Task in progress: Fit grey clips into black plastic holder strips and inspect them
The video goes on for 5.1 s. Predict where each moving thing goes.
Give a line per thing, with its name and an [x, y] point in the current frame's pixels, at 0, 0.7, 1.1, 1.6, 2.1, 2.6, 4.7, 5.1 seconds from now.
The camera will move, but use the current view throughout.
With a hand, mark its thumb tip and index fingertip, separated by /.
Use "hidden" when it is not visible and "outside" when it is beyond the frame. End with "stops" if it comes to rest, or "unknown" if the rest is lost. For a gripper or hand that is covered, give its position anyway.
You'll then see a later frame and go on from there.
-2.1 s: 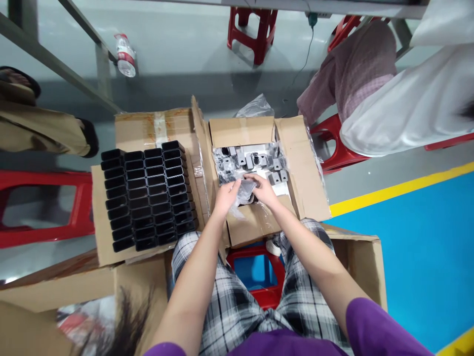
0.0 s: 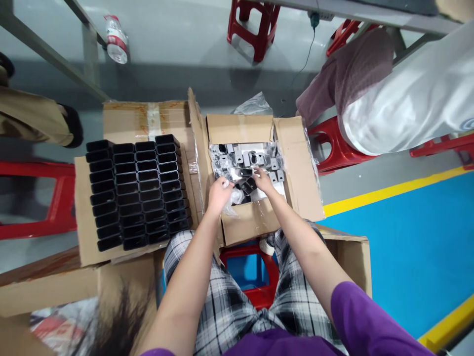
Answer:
bunch of clear plastic bags: [233, 201] [230, 216] [230, 218] [230, 217] [230, 216] [229, 216] [228, 215] [232, 212]
dark grey rectangular casing: hidden hidden [280, 175] [280, 175] [278, 175] [276, 175] [279, 169] [265, 175]
left hand: [230, 186]/[233, 187] [238, 200]/[235, 197] [239, 204]/[237, 199] [239, 204]/[236, 199] [238, 204]/[234, 198] [235, 203]/[230, 199] [235, 202]/[230, 199] [240, 182]/[241, 187]
right hand: [256, 175]/[253, 168] [262, 185]/[261, 176] [257, 182]/[254, 171] [252, 200]/[250, 196] [264, 174]/[264, 175] [270, 175]/[278, 169] [286, 162]/[285, 164] [277, 163]/[276, 169]

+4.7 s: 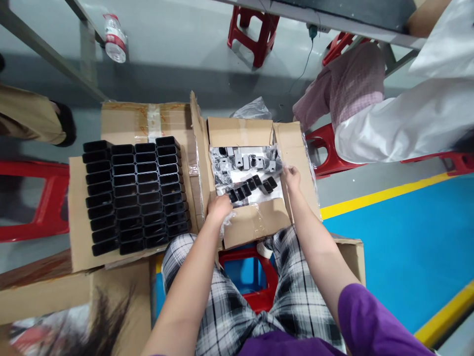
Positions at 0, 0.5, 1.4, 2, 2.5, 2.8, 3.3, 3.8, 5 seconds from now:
bunch of clear plastic bags: [227, 219] [231, 215] [231, 206] [228, 206] [229, 197] [231, 202] [227, 201] [229, 202] [228, 196]
dark grey rectangular casing: [278, 173] [264, 178] [271, 183] stops
dark grey rectangular casing: hidden hidden hidden hidden hidden [224, 171] [228, 177] [231, 181] [229, 182]
left hand: [234, 205]/[229, 202] [239, 185]/[240, 190] [231, 195]/[230, 199] [232, 189]/[215, 176] [225, 191]/[228, 186] [228, 190]/[230, 191] [225, 189]/[219, 185] [221, 176]/[225, 172] [220, 177]/[224, 179]
right hand: [285, 167]/[283, 168] [276, 168]/[275, 173] [235, 178]/[236, 176] [238, 167]/[241, 171] [239, 176]/[238, 173] [222, 173]/[218, 169] [228, 163]/[228, 166] [230, 163]/[233, 169] [222, 173]/[225, 177]

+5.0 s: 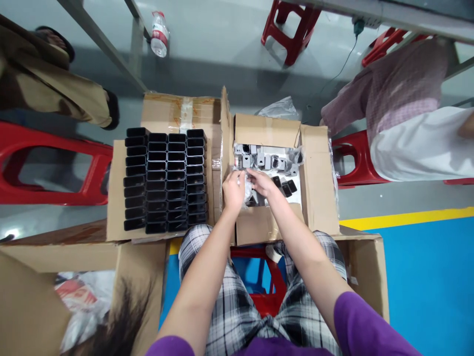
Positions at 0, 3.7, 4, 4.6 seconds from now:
bunch of clear plastic bags: [247, 192] [264, 227] [265, 214] [267, 213]
left hand: [242, 172]/[245, 175] [282, 217]/[281, 208] [276, 199]/[273, 188] [268, 188]/[270, 189]
right hand: [244, 168]/[245, 173] [300, 226]/[305, 203] [270, 205]/[279, 185] [274, 216]/[275, 203]

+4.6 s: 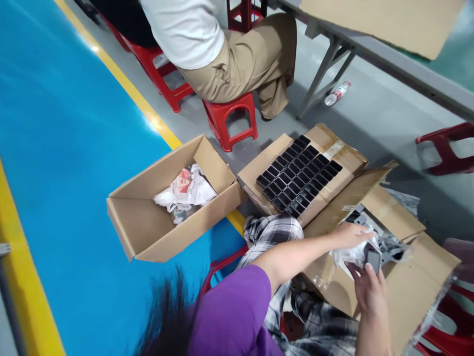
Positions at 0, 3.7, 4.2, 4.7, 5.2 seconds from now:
bunch of clear plastic bags: [351, 254] hidden outside [339, 280] [320, 225]
dark grey rectangular casing: [373, 260] [338, 355] outside [402, 297] [380, 262]
right hand: [363, 262]/[366, 255] [327, 355]/[352, 337] outside [400, 289]/[401, 287] [389, 257]/[386, 263]

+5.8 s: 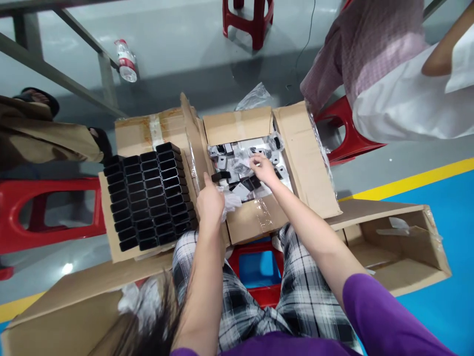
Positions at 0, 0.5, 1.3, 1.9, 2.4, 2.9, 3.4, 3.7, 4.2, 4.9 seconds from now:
bunch of clear plastic bags: [230, 202] [228, 192] [224, 190] [227, 186] [228, 184] [225, 180] [225, 187] [229, 188] [222, 192] [225, 192]
dark grey rectangular casing: [250, 164] [232, 178] [244, 169] hidden hidden hidden hidden hidden hidden hidden
dark grey rectangular casing: hidden hidden hidden [246, 157] [226, 168] [252, 151] [247, 154] [247, 154] hidden hidden
dark grey rectangular casing: hidden [274, 156] [274, 156] hidden hidden hidden [269, 154] [265, 151] [211, 161] [217, 161]
left hand: [216, 190]/[204, 176] [213, 172]/[217, 167] [220, 187]/[222, 182] [229, 179]/[229, 173] [221, 173]/[223, 165] [222, 172]/[218, 179] [225, 173]/[217, 179] [227, 175]/[224, 171] [211, 163]/[223, 166] [213, 170]/[221, 170]
right hand: [248, 163]/[245, 166] [236, 169]/[231, 179] [243, 173]/[243, 172] [245, 159]/[245, 159] [231, 158]/[237, 167] [253, 157]/[252, 157] [271, 165]/[267, 148] [266, 158]/[268, 144] [224, 177]/[220, 153] [235, 162]/[241, 168]

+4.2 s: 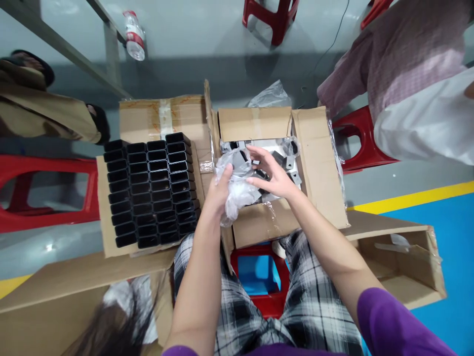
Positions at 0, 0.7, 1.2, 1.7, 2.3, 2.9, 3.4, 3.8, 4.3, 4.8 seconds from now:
bunch of clear plastic bags: [237, 193] [237, 193] [243, 192] [242, 195] [244, 187] [246, 193] [249, 196] [250, 194] [250, 193] [247, 191]
dark grey rectangular casing: [241, 161] [255, 163] [279, 152] [276, 153] [276, 153] hidden hidden hidden hidden hidden
dark grey rectangular casing: [293, 147] [293, 147] [293, 147] [292, 147] [255, 168] [274, 151] hidden hidden hidden hidden
dark grey rectangular casing: hidden hidden hidden hidden [240, 145] [240, 145] [240, 145] [234, 143] [243, 172] [272, 149]
left hand: [230, 161]/[239, 164] [227, 168]/[234, 169] [242, 171]/[235, 187] [243, 177]/[235, 185] [233, 166]/[236, 173] [243, 178]/[233, 191] [247, 179]/[239, 193] [243, 180]/[240, 189] [246, 180]/[235, 162] [238, 182]/[236, 188]
right hand: [247, 179]/[243, 151] [261, 164]/[263, 171] [277, 154]/[276, 153] [294, 145]/[291, 147] [260, 155]/[255, 162] [274, 139]/[274, 142] [254, 127]/[247, 106] [237, 152]/[235, 152] [251, 171]/[253, 175] [273, 140]/[272, 147]

